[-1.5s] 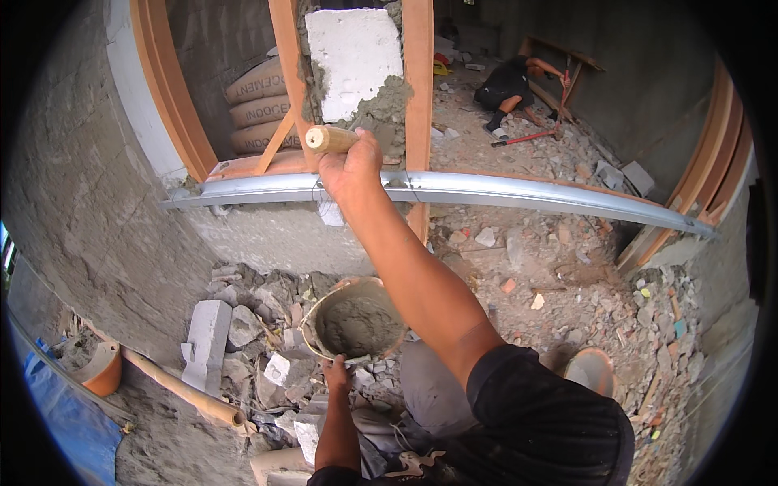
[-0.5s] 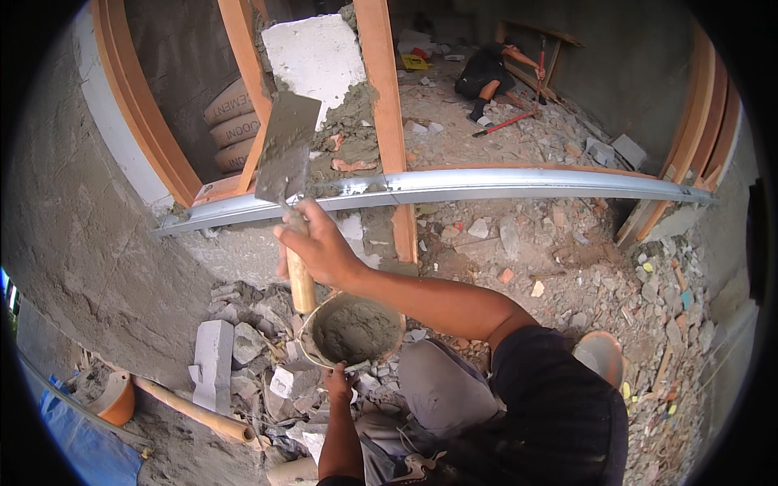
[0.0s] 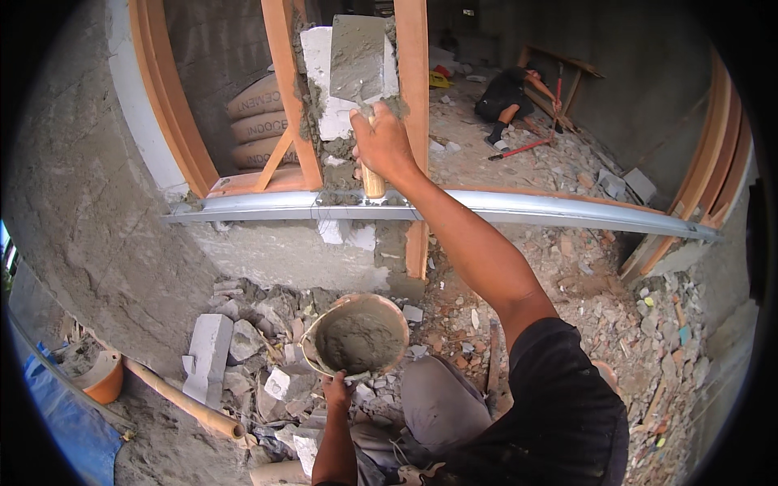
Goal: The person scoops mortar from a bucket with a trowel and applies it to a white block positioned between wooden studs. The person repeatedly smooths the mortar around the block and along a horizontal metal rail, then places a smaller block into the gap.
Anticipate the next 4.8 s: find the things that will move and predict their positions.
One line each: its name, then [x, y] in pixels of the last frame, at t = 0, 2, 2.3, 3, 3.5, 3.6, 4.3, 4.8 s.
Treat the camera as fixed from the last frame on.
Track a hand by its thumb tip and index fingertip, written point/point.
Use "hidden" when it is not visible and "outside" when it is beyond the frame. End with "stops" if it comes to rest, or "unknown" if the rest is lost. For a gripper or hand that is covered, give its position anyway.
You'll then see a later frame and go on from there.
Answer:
steel trowel with wooden handle: [363, 103] [403, 316] [392, 332] [398, 340] [403, 339] [395, 335] [407, 332] [456, 306]
round tan mortar bucket: [357, 335] [366, 335] [381, 336] [364, 338] [362, 336] [359, 334] [362, 342] [362, 342]
left hand: [343, 373]/[336, 368] [357, 372]/[352, 363] [366, 370]/[358, 357] [359, 377]/[357, 373] [359, 372]/[353, 373] [354, 370]/[343, 368] [324, 407]/[330, 408] [280, 398]/[314, 408]
right hand: [352, 117]/[364, 113] [419, 328]/[418, 321] [405, 336]/[406, 336] [404, 342]/[409, 341] [404, 347]/[410, 345] [404, 342]/[404, 343] [417, 340]/[419, 343] [464, 313]/[468, 321]

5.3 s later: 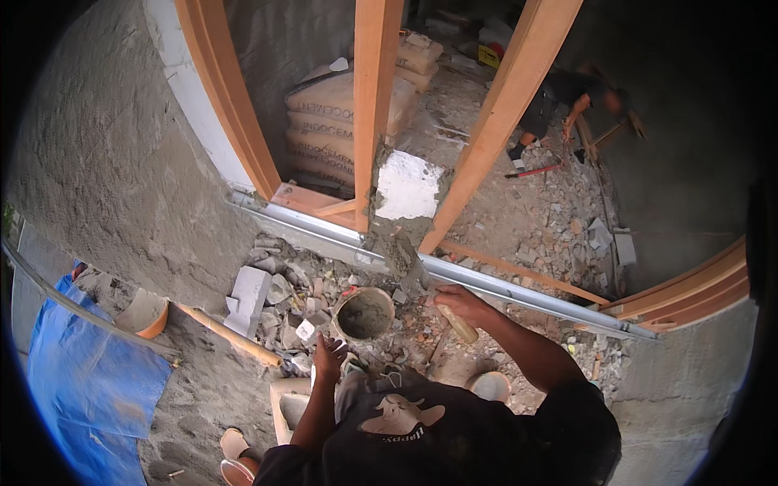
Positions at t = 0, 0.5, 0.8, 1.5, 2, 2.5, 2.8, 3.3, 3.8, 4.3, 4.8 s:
steel trowel with wooden handle: [430, 292] [448, 188] [426, 200] [396, 198] [420, 235] [396, 314] [376, 320] [383, 333] [449, 210] [416, 224] [418, 248]
left hand: [316, 334]/[334, 338] [282, 337]/[294, 343] [287, 352]/[297, 360] [291, 362]/[291, 366] [294, 364]/[300, 372] [360, 399]/[352, 399] [377, 411]/[361, 409] [356, 403]/[346, 405] [307, 362]/[302, 369] [315, 373]/[308, 382] [305, 372]/[301, 372]
right hand: [432, 300]/[431, 305] [440, 196]/[449, 183] [419, 212]/[426, 215] [394, 193]/[389, 200] [417, 251]/[410, 250] [401, 321]/[404, 316] [376, 326]/[383, 326] [387, 341]/[391, 340] [444, 245]/[452, 227] [408, 248]/[421, 236] [413, 251]/[409, 253]

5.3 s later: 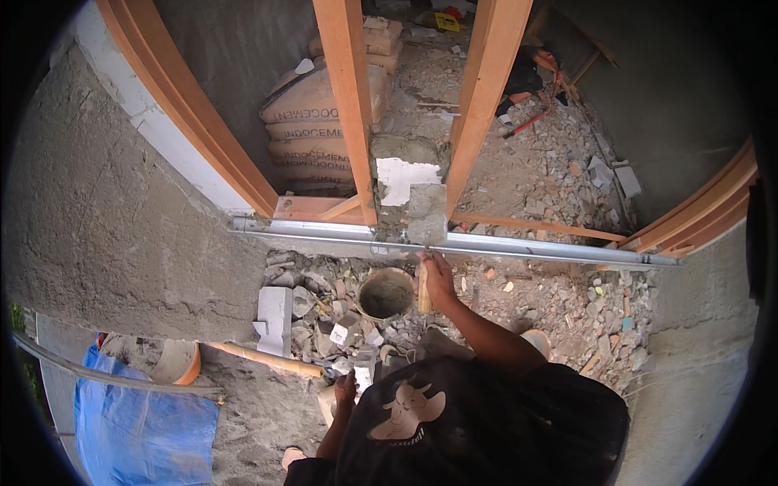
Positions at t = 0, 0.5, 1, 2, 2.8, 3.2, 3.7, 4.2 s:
steel trowel with wooden handle: [427, 243] [415, 294] [396, 305] [425, 203] [414, 178] [396, 201] [414, 186] [398, 172]
left hand: [354, 371]/[355, 377] [423, 400]/[410, 402] [436, 411]/[422, 414] [354, 368]/[350, 375] [361, 363]/[354, 369] [359, 365]/[356, 375] [368, 368]/[364, 367] [361, 352]/[357, 361]
right hand: [424, 257]/[419, 259] [422, 300]/[426, 298] [400, 307]/[404, 307] [438, 206]/[419, 211] [411, 177]/[404, 185] [393, 206]/[389, 213] [406, 194]/[402, 200] [386, 183]/[386, 186]

